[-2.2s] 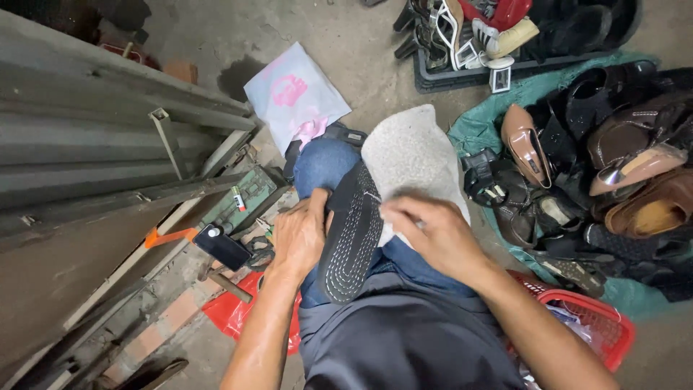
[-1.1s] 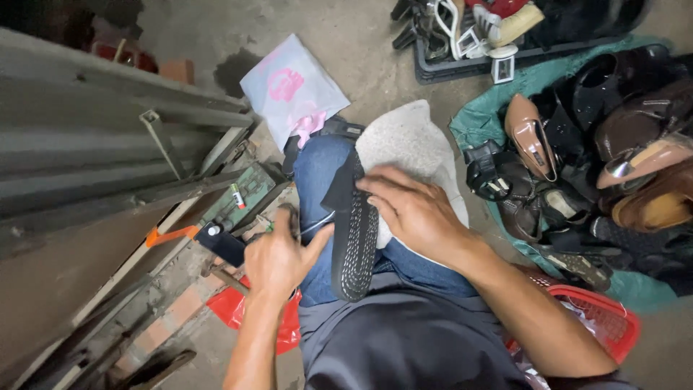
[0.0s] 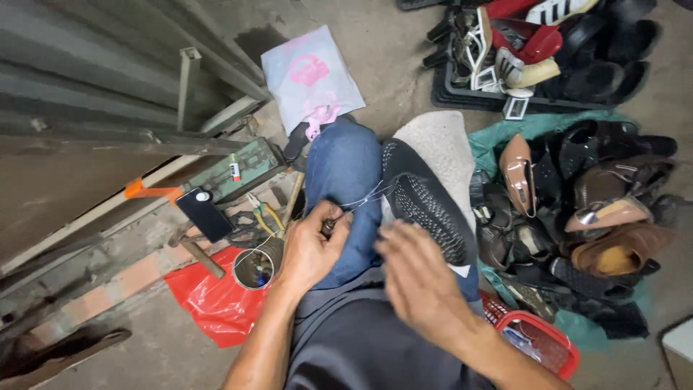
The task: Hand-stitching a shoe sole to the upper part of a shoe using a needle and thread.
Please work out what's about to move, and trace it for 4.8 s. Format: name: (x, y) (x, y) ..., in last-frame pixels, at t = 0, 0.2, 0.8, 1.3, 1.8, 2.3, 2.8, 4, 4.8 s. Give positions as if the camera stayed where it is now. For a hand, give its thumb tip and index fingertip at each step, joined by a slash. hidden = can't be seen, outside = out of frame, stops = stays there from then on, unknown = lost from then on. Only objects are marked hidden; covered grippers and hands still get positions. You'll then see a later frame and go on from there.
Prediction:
black slide sandal with white stitching: (426, 202) (443, 196) (432, 185) (437, 186) (440, 184) (440, 199) (437, 205) (443, 209) (434, 193)
stitching awl with wooden handle: (328, 226) (353, 223) (353, 215) (366, 223) (369, 216) (369, 227) (386, 226) hidden hidden
white thread: (363, 200) (373, 189) (385, 177) (392, 192) (396, 196) (336, 208) (332, 207) (378, 220) (308, 237)
left hand: (348, 219)/(340, 224) (367, 218)/(360, 219) (379, 207)/(373, 196) (377, 208)/(393, 191) (378, 217)/(400, 195) (388, 225)/(406, 214) (408, 230)/(391, 236) (342, 238)/(348, 250) (115, 306)/(120, 312)
right hand: (383, 272)/(376, 248) (412, 235)/(421, 203) (441, 209)/(437, 208) (446, 215)/(431, 221) (483, 211)/(465, 216) (445, 223)/(422, 223) (443, 241)/(453, 244) (468, 241)/(495, 197) (455, 217)/(455, 196)

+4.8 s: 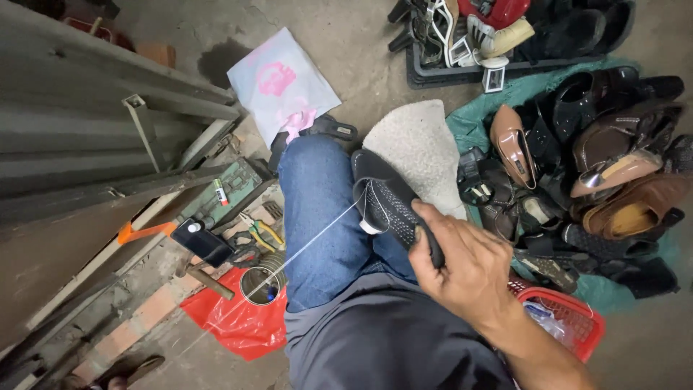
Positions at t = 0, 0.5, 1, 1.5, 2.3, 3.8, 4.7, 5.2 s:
black slide sandal with white stitching: (394, 206) (364, 220) (369, 220) (399, 216) (409, 212) (421, 213) (424, 201) (410, 211)
stitching awl with wooden handle: hidden (315, 252) (348, 250) (377, 247) (346, 250) (355, 234) (350, 218) hidden
white thread: (309, 244) (335, 212) (304, 245) (314, 241) (363, 217) (316, 234) (369, 196) (368, 196)
left hand: (133, 344)/(139, 348) (335, 242)/(324, 217) (363, 239)/(356, 258) (390, 230)/(377, 253) (358, 230)/(348, 256) (360, 247)/(366, 221) (364, 224)/(363, 218) (354, 231)/(362, 224)
right hand: (420, 228)/(416, 206) (392, 223)/(387, 212) (562, 195)/(552, 224) (447, 278)/(441, 210) (428, 235)/(427, 236) (437, 236)/(467, 258) (445, 223)/(477, 255) (408, 233)/(420, 242)

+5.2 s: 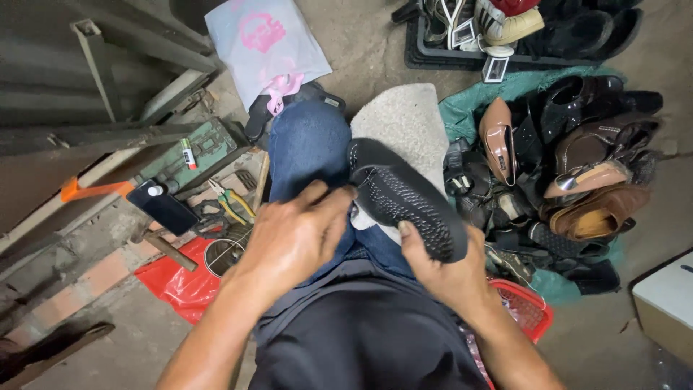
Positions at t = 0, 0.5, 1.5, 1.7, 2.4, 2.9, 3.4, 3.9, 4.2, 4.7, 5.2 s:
black slide sandal with white stitching: (406, 199) (368, 209) (328, 208) (331, 209) (331, 212) (329, 213) (329, 215) (330, 216) (330, 214) stops
white thread: (363, 179) (390, 205) (369, 168) (374, 170) (380, 172) (360, 176) (327, 153) (319, 143) (355, 173) (361, 170) (365, 173)
left hand: (344, 216)/(353, 208) (323, 196)/(347, 184) (321, 189)/(333, 138) (322, 190)/(334, 142) (320, 188)/(333, 144) (318, 196)/(326, 149) (327, 202)/(325, 148) (317, 191)/(327, 149) (313, 189)/(325, 151) (315, 189)/(331, 144) (322, 192)/(333, 147)
right hand: (402, 223)/(413, 233) (346, 279)/(390, 197) (378, 202)/(380, 204) (385, 198)/(373, 197) (403, 170)/(410, 171) (457, 187)/(440, 201) (378, 182)/(352, 152) (327, 155)/(328, 113) (400, 107)/(397, 73) (382, 175)/(379, 170) (378, 182)/(365, 177)

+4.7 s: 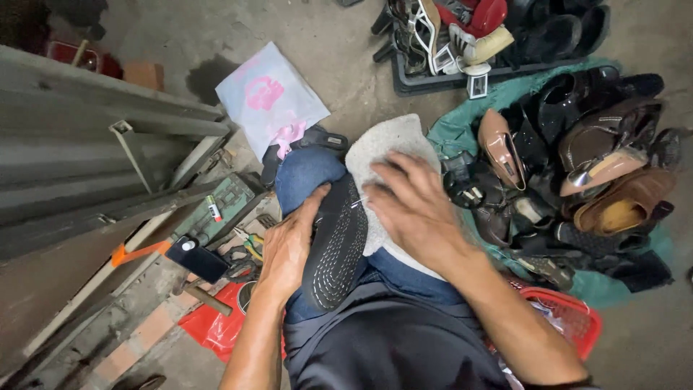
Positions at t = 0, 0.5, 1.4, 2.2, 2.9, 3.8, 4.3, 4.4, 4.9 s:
black slide sandal with white stitching: (335, 241) (338, 243) (330, 242) (327, 245) (371, 233) (382, 226) (390, 225) stops
stitching awl with wooden handle: hidden hidden (282, 262) (267, 270) (345, 270) (344, 269) (312, 290) (272, 304) (201, 354)
white thread: (356, 203) (360, 205) (297, 246) (307, 229) (320, 240) (323, 235) (346, 239) (325, 254) (331, 251)
left hand: (319, 225)/(327, 183) (325, 226)/(330, 185) (295, 264)/(256, 231) (283, 256)/(286, 249) (344, 251)/(334, 275) (340, 240)/(336, 232) (337, 280)/(338, 283) (296, 301)/(296, 305) (204, 352)/(200, 355)
right hand: (376, 204)/(372, 200) (372, 211)/(360, 208) (371, 213)/(362, 195) (323, 320)/(335, 219) (398, 273)/(394, 216) (416, 268)/(397, 237) (425, 265)/(404, 243) (427, 267)/(401, 238) (434, 266)/(404, 234)

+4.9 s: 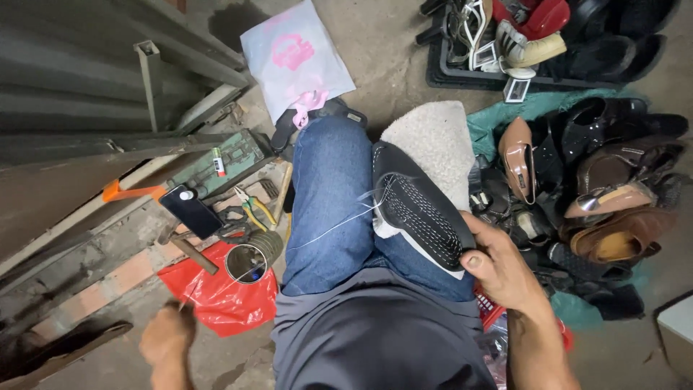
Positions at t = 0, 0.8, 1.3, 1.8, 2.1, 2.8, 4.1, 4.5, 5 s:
black slide sandal with white stitching: (421, 206) (424, 211) (424, 209) (430, 210) (433, 210) (448, 203) (447, 205) (425, 211) (407, 208)
stitching awl with wooden handle: (182, 307) (372, 252) hidden hidden hidden (197, 251) (386, 224) (362, 215) (350, 208)
white thread: (330, 227) (338, 218) (335, 215) (337, 217) (337, 217) (336, 228) (333, 221) (382, 206) (386, 195)
left hand: (187, 306)/(180, 308) (364, 254)/(381, 218) (371, 253)/(390, 216) (374, 249)/(393, 225) (379, 251)/(398, 214) (200, 279)/(203, 252) (385, 238)/(400, 210) (368, 217)/(368, 209) (375, 192)/(376, 194)
right hand: (467, 255)/(429, 220) (592, 191)/(592, 212) (447, 282)/(449, 201) (464, 279)/(461, 259) (473, 276)/(471, 273) (478, 229)/(480, 257) (472, 236)/(480, 269) (436, 244)/(444, 206) (407, 260)/(432, 208)

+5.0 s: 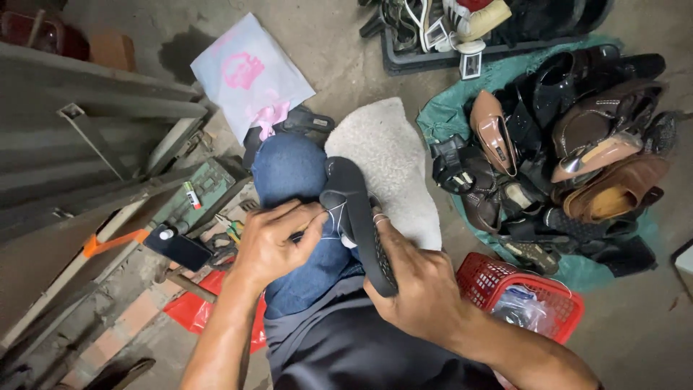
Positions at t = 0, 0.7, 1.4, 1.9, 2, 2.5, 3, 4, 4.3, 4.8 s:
black slide sandal with white stitching: (358, 223) (329, 234) (312, 238) (321, 233) (323, 224) (306, 235) (322, 231) (338, 237) (348, 232) (349, 232)
stitching awl with wooden handle: (299, 235) (284, 228) (287, 228) (298, 230) (300, 224) (279, 244) (260, 262) (317, 251) (320, 260) (330, 267)
white thread: (334, 214) (347, 227) (345, 214) (343, 205) (344, 199) (337, 206) (332, 212) (324, 224) (325, 225) (331, 227)
left hand: (321, 214)/(324, 214) (305, 223)/(296, 216) (301, 214)/(298, 172) (303, 215)/(291, 164) (304, 211)/(293, 159) (275, 237)/(252, 189) (293, 250)/(255, 210) (301, 244)/(305, 239) (308, 249)/(311, 239) (334, 257)/(327, 265)
right hand: (368, 274)/(381, 219) (329, 309)/(351, 229) (368, 234)/(359, 234) (348, 212)/(346, 198) (354, 212)/(345, 182) (353, 208)/(340, 178) (378, 237)/(364, 239) (359, 312)/(362, 208) (371, 310)/(371, 210) (376, 313)/(370, 215)

